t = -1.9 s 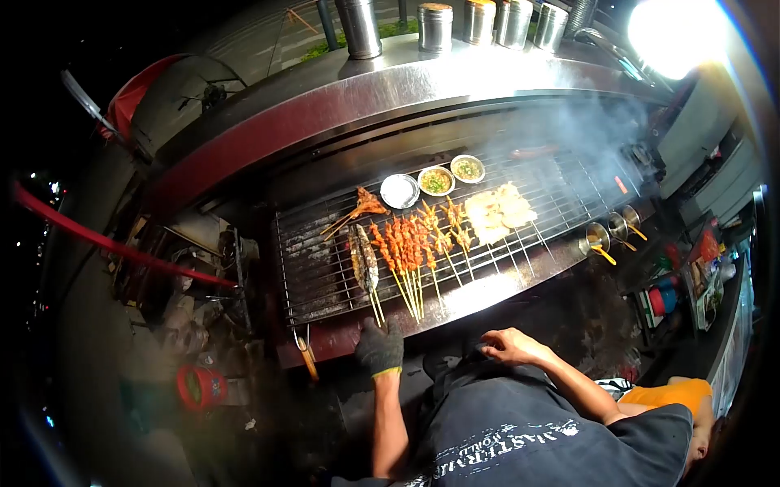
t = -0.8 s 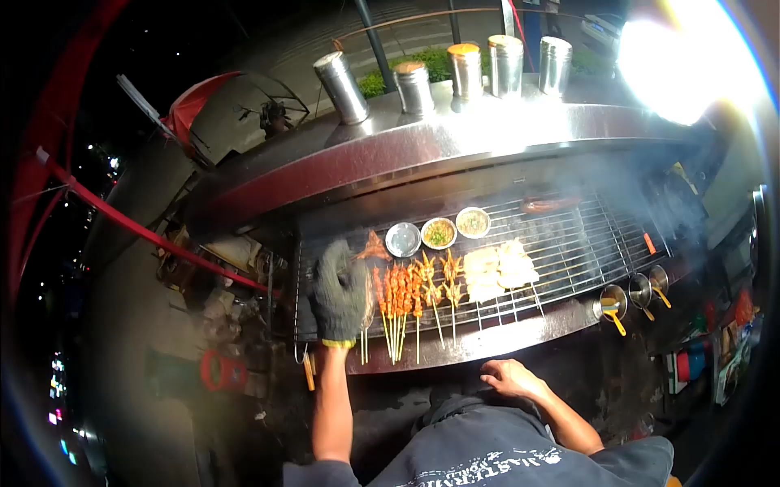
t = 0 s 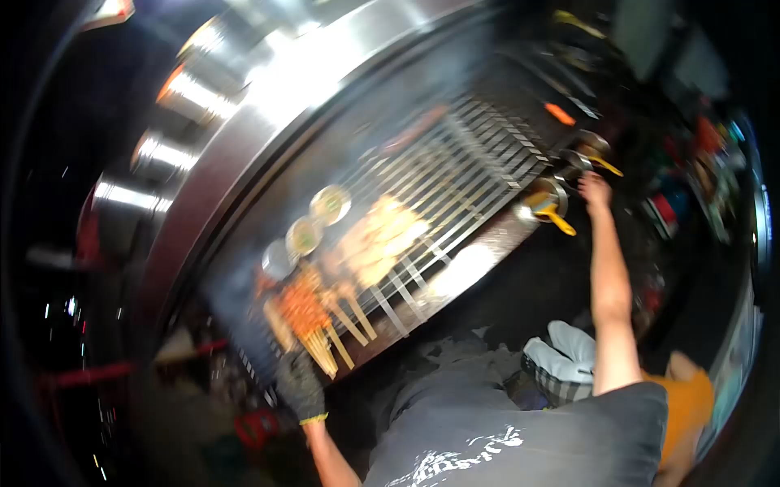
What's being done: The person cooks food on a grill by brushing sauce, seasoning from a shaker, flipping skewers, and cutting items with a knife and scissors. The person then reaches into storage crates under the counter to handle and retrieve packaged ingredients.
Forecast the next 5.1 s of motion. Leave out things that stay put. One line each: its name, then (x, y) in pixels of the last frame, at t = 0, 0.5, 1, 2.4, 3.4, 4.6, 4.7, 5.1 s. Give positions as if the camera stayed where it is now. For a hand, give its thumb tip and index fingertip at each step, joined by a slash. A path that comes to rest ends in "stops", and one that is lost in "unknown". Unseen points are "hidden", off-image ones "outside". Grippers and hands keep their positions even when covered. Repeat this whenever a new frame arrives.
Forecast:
wooden-handled basting brush: (581, 174) (568, 167) (274, 294) (286, 314) (581, 189) hidden hidden hidden
left hand: (301, 359)/(296, 356) (308, 389)/(303, 391) (313, 378)/(313, 380) (309, 380)/(316, 377) (416, 365)/(404, 371) (452, 418)/(448, 418) (449, 428)/(448, 429) outside
right hand: (587, 173)/(586, 171) (588, 179)/(583, 173) (278, 299)/(276, 298) (279, 323)/(279, 320) (596, 197)/(595, 195) (467, 386)/(452, 381) (443, 399)/(433, 393) outside

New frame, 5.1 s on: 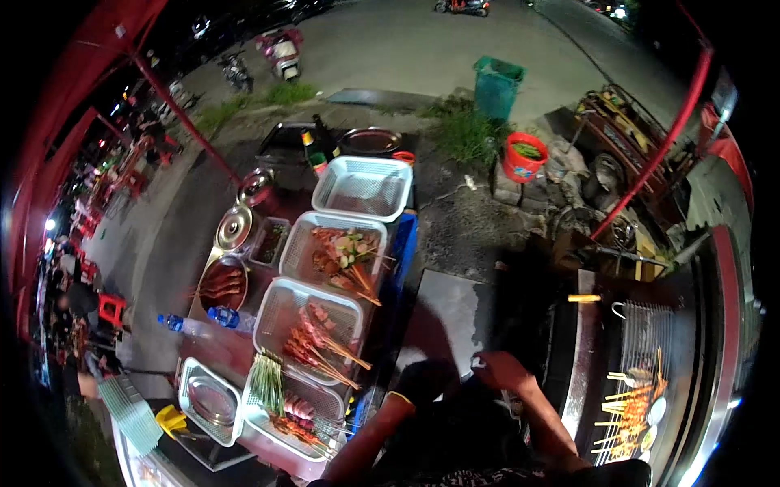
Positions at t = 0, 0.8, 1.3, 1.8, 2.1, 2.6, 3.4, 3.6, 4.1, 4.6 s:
scissors with red and yellow handles: hidden hidden (418, 136) (380, 192) (390, 339) (405, 456) (406, 404) (391, 369) (362, 243) (368, 264)
bunch of red meat skewers: hidden hidden hidden hidden hidden hidden (355, 251) (348, 246) (320, 208) (323, 237)
left hand: (449, 380)/(445, 374) (435, 245)/(432, 250) (435, 237)/(431, 245) (445, 271)/(435, 283) (444, 369)/(435, 373) (399, 458)/(396, 445) (406, 398)/(410, 395) (383, 359)/(385, 352) (355, 231)/(356, 228) (361, 251)/(363, 253)
right hand: (477, 370)/(478, 358) (396, 156)/(393, 159) (419, 133)/(419, 139) (398, 199)/(394, 208) (392, 351)/(404, 342) (374, 415)/(369, 414) (358, 252)/(365, 262) (367, 261)/(371, 266) (367, 233)/(360, 235) (326, 220)/(329, 234)

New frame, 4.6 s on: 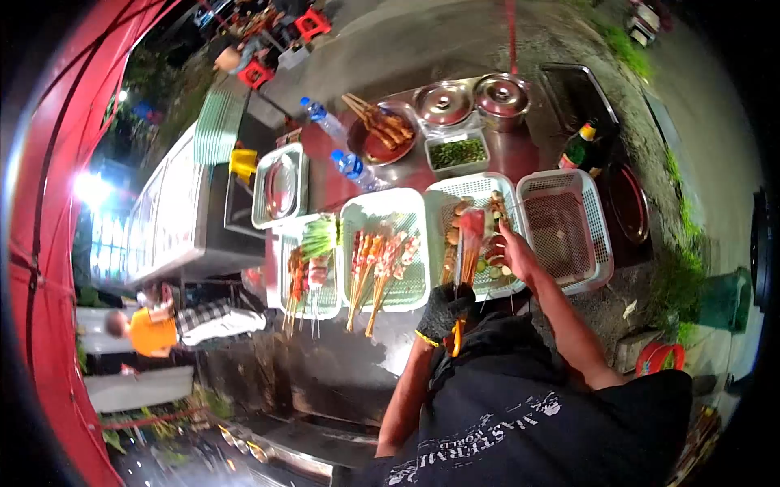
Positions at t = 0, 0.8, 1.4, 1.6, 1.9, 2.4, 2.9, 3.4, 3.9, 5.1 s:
scissors with red and yellow handles: (458, 312) (448, 336) (408, 323) (356, 380) (315, 460) outside outside outside outside (221, 471)
bunch of red meat skewers: (470, 243) (450, 257) (383, 259) (353, 283) (287, 358) outside outside outside stops
left hand: (469, 299)/(471, 298) (457, 325)/(458, 319) (414, 321)/(403, 302) (361, 375)/(353, 362) (315, 454)/(309, 448) outside outside outside outside outside
right hand: (501, 223)/(492, 229) (501, 186)/(506, 176) (431, 290)/(432, 288) (381, 303)/(391, 302) (295, 369)/(295, 366) outside outside outside outside (222, 470)/(224, 471)

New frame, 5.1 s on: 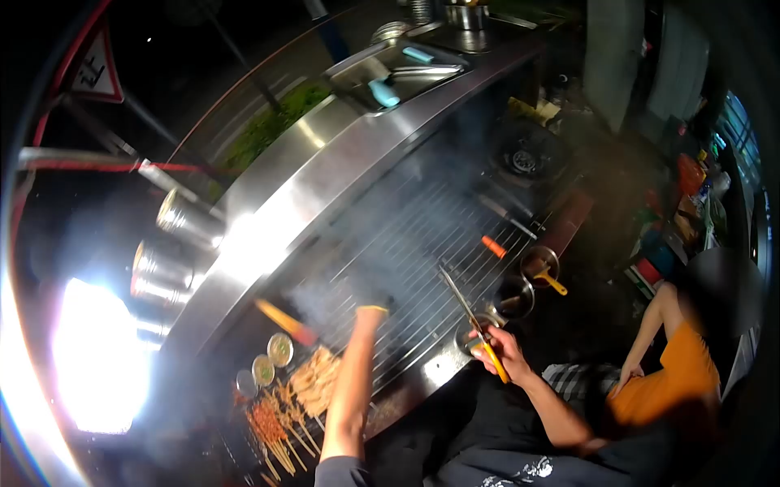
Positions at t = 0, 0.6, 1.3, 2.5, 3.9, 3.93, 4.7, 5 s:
scissors with red and yellow handles: (479, 331) (507, 315) (457, 345) (455, 372) (439, 370) (435, 367) (397, 332) (381, 309)
eggplant: hidden (344, 297) (375, 328) (392, 314) stops
left hand: (386, 282)/(379, 276) (400, 283)/(394, 280) (417, 385)/(426, 380) (423, 357)/(431, 359) stops
right hand: (474, 354)/(472, 339) (505, 334)/(511, 326) (441, 349)/(451, 348) (454, 390)/(464, 367) (430, 377)/(436, 384) (426, 375)/(433, 381) (380, 331)/(400, 342) (363, 313)/(381, 321)

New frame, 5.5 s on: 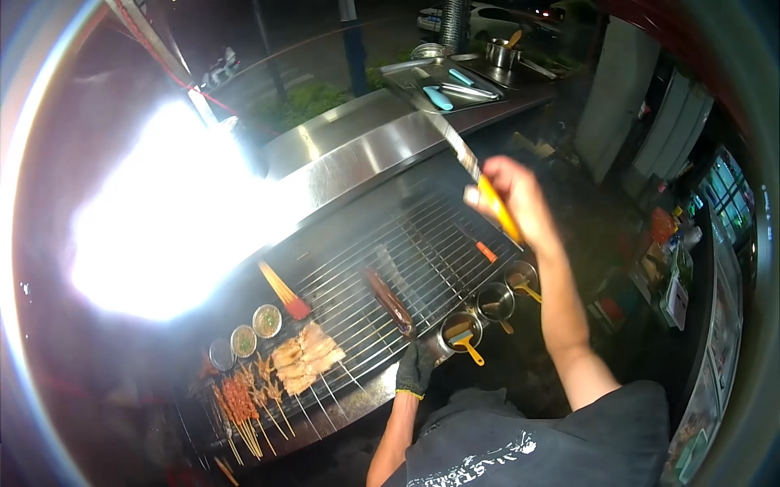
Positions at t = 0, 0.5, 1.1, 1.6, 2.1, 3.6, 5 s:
scissors with red and yellow handles: (480, 183) (454, 89) stops
yellow-handled basting brush: (467, 345) (467, 345) (466, 343) (475, 325) (369, 284) (403, 279) (371, 285)
right hand: (467, 194)/(478, 184) (454, 89)/(460, 78) (473, 357)/(482, 349) (491, 320)/(488, 319) (376, 286)/(374, 281) (424, 269)/(417, 270) (389, 276)/(383, 276)

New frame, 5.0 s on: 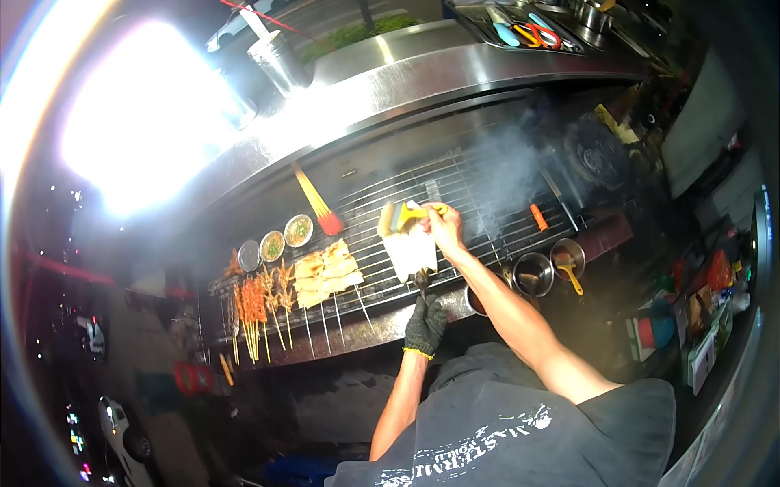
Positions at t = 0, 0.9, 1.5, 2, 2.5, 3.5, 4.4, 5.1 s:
wooden-handled basting brush: (533, 293) (533, 293) (533, 293) (533, 291) (542, 283) (402, 229) (454, 240) (550, 289)
yellow-handled basting brush: (407, 215) (438, 261) (496, 303) stops
left hand: (419, 298)/(431, 298) (421, 337)/(430, 340) (366, 413)/(365, 413) (363, 398)/(358, 398) (358, 402)/(350, 404) (378, 419)/(375, 422) (400, 433)/(400, 436) (391, 402)/(387, 399)
right hand: (426, 210)/(420, 209) (465, 263)/(459, 258) (512, 314)/(510, 307) (543, 292)/(543, 294) (560, 281)/(557, 281) (423, 251)/(417, 245) (474, 234)/(467, 236) (573, 281)/(562, 286)

